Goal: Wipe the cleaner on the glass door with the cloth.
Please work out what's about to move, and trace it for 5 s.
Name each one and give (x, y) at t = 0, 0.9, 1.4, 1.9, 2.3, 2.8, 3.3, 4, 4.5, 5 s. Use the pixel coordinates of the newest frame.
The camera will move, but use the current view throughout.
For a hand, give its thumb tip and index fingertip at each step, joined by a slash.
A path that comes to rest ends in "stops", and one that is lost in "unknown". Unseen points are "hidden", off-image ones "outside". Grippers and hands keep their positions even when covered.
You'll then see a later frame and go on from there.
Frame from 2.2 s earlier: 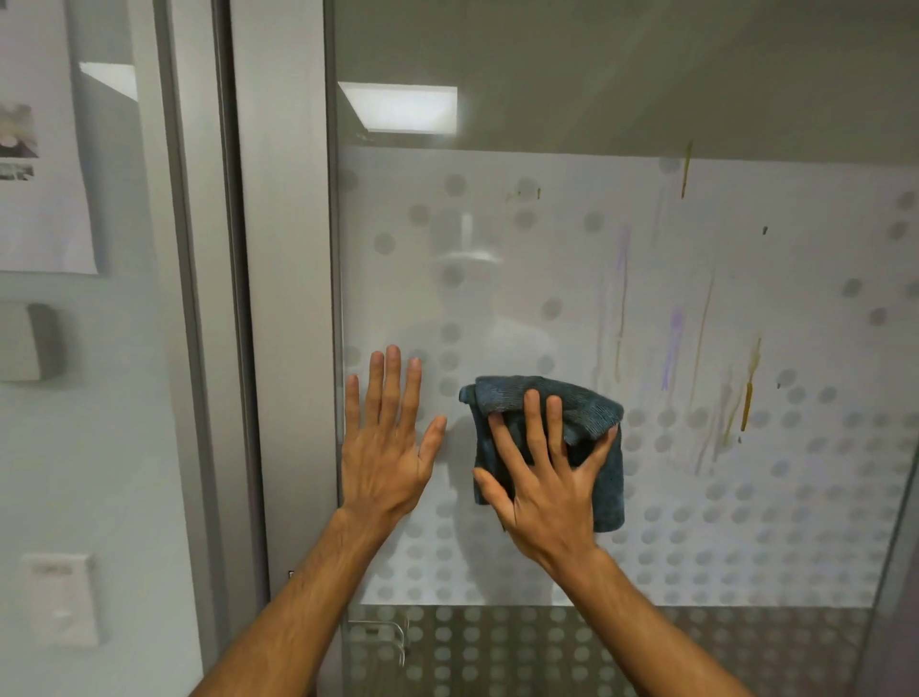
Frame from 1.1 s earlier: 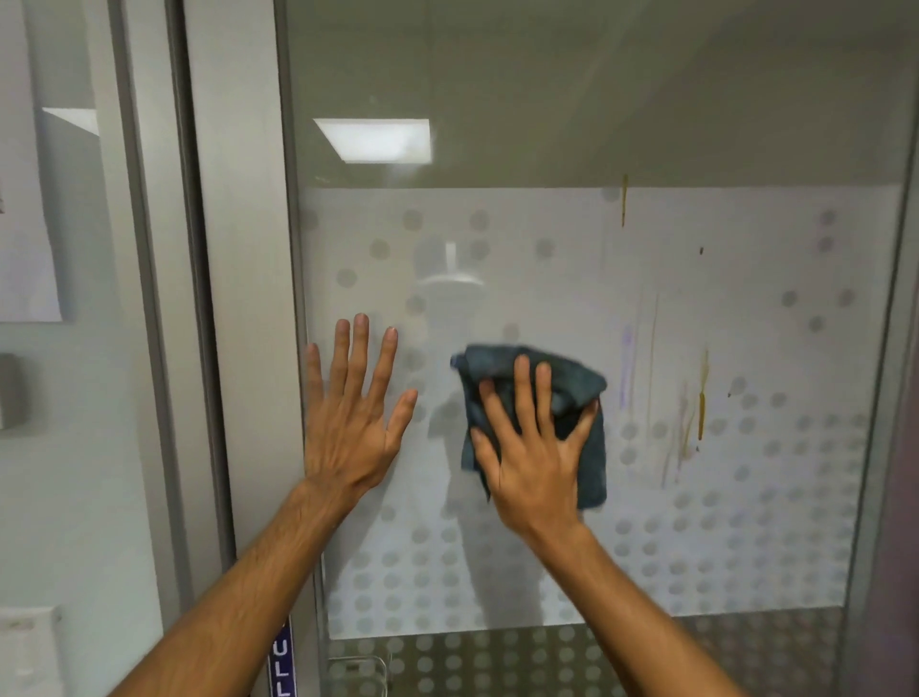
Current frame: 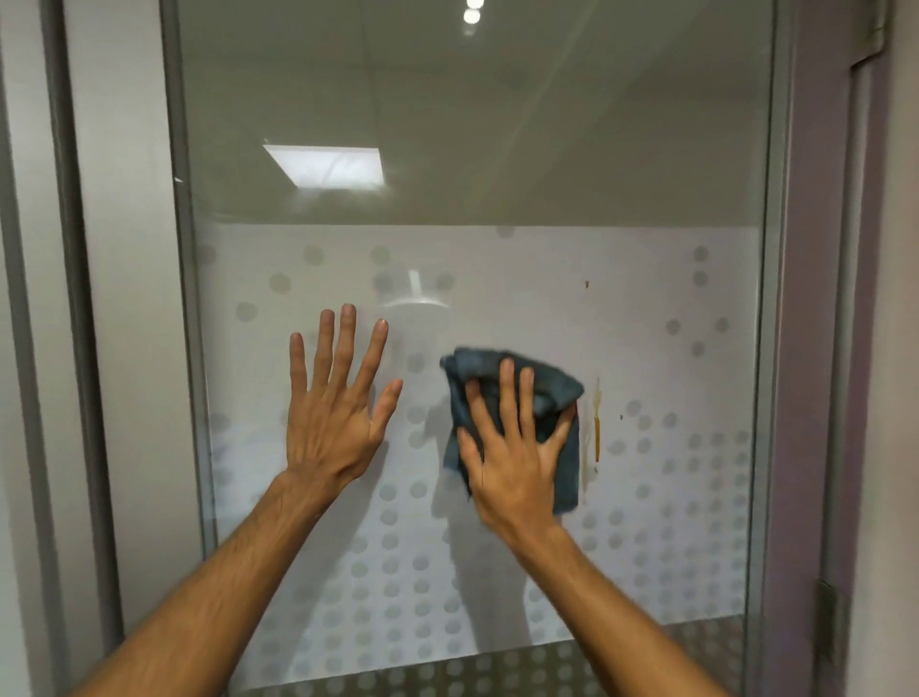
dark teal cloth: (513, 424) (578, 319) (596, 391) (617, 351) (609, 499) (661, 288) (662, 471) (668, 342) (601, 418) (563, 392)
left hand: (393, 382)/(370, 321) (464, 375)/(446, 316) (510, 403)/(495, 347) (516, 395)/(502, 343) (531, 425)/(517, 373) (548, 399)/(527, 348) (563, 416)/(544, 368) (554, 383)/(534, 329) (510, 381)/(490, 327) (457, 399)/(436, 344)
right hand: (466, 430)/(480, 377) (530, 330)/(547, 277) (547, 402)/(552, 353) (569, 365)/(583, 315) (568, 527)/(564, 476) (611, 296)/(624, 243) (614, 497)/(624, 445) (619, 346)/(634, 293) (555, 444)/(560, 394) (524, 420)/(509, 373)

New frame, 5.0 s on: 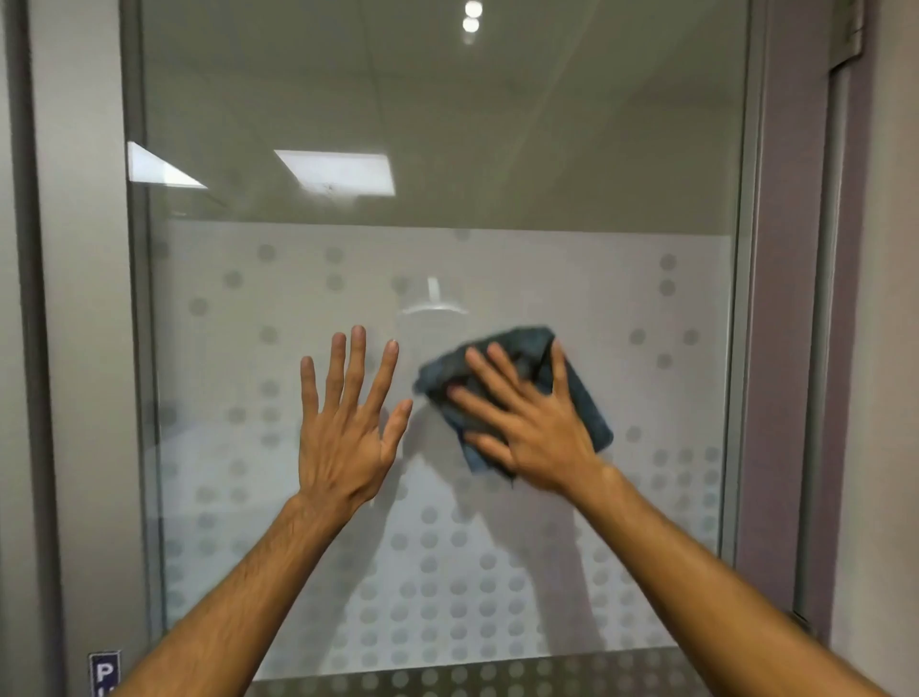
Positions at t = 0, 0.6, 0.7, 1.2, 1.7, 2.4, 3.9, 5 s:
dark teal cloth: (511, 398) (425, 491) (420, 528) (381, 274) (350, 464) (424, 380) (573, 517) (551, 645)
left hand: (401, 401)/(380, 344) (319, 409)/(296, 351) (311, 411)/(287, 352) (283, 420)/(263, 354) (261, 440)/(239, 376) (307, 490)/(287, 427) (467, 494)/(445, 437) (543, 659)/(545, 633)
right hand: (471, 425)/(457, 376) (381, 528)/(372, 475) (384, 575)/(364, 522) (332, 286)/(334, 227) (303, 503)/(298, 449) (384, 399)/(376, 351) (541, 535)/(544, 492) outside/(534, 621)

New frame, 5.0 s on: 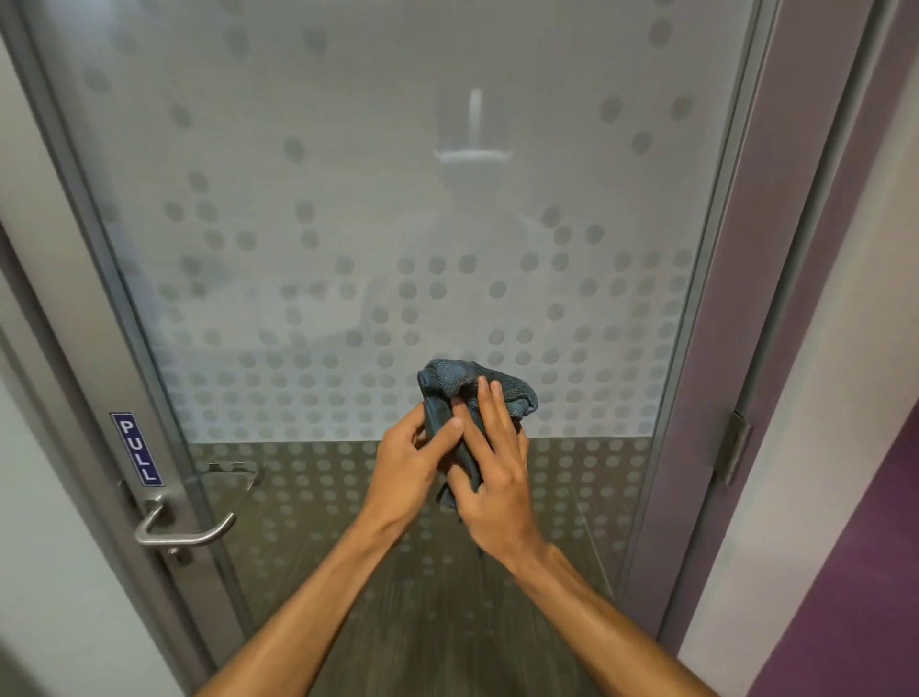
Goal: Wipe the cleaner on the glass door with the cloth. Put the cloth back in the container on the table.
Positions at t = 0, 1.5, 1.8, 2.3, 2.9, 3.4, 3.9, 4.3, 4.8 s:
dark teal cloth: (471, 414) (440, 484) (431, 493) (308, 566) outside hidden hidden hidden hidden
left hand: (459, 421)/(465, 404) (428, 511)/(413, 458) (410, 517)/(397, 490) (247, 610)/(247, 563) outside unknown
right hand: (455, 460)/(459, 396) (457, 507)/(458, 455) (456, 504)/(455, 472) (336, 574)/(311, 534) outside unknown

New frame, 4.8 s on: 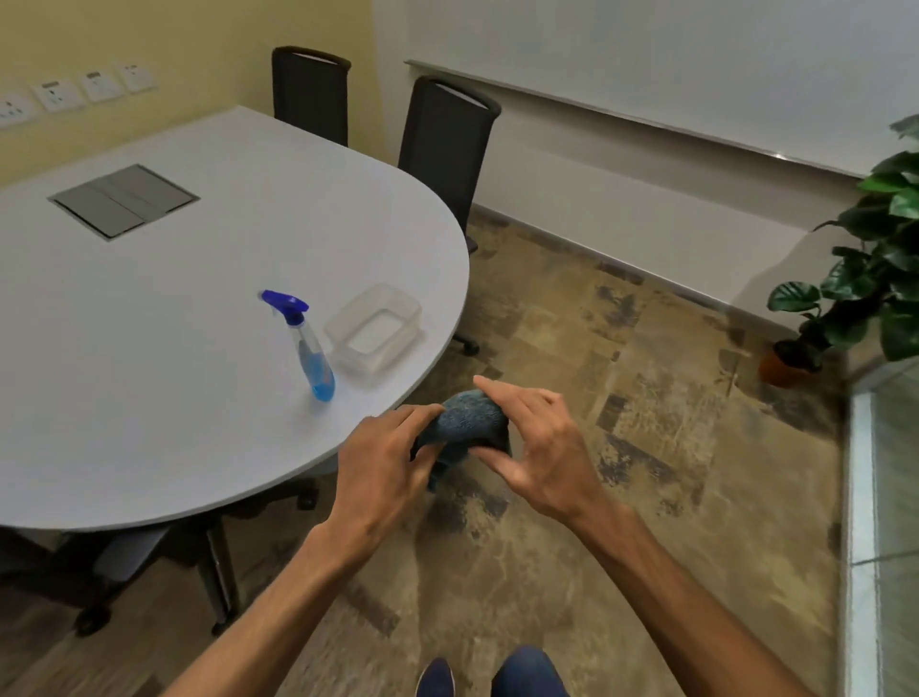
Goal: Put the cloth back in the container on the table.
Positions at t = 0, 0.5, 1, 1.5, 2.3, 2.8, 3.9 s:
dark teal cloth: (464, 425) (452, 334) (418, 291) (391, 290) (384, 318) (387, 329) (382, 313)
left hand: (436, 450)/(436, 408) (441, 318)/(433, 295) (421, 264)/(382, 236) (377, 262)/(363, 256) (372, 288)/(365, 275) (375, 301)/(370, 294) (362, 288)/(352, 281)
right hand: (476, 451)/(486, 381) (472, 327)/(467, 287) (434, 259)/(427, 246) (402, 254)/(410, 242) (403, 306)/(393, 304) (400, 311)/(395, 312) (387, 292)/(373, 283)

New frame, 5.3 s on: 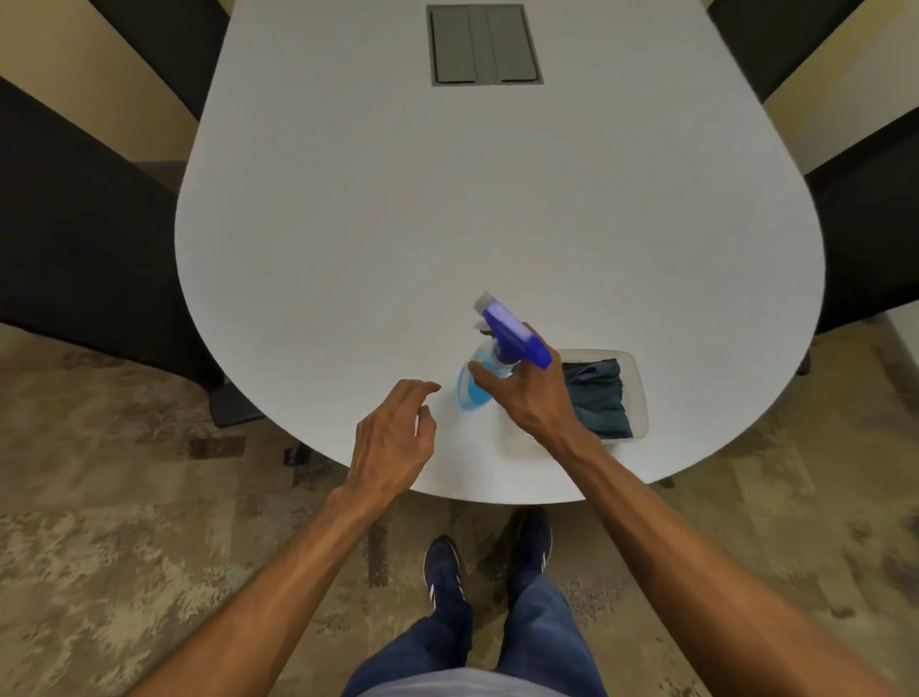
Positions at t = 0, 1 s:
blue spray bottle: (497, 359) (556, 379)
left hand: (428, 407)/(436, 383) (501, 395)/(489, 351)
right hand: (476, 363)/(497, 329) (536, 383)/(552, 353)

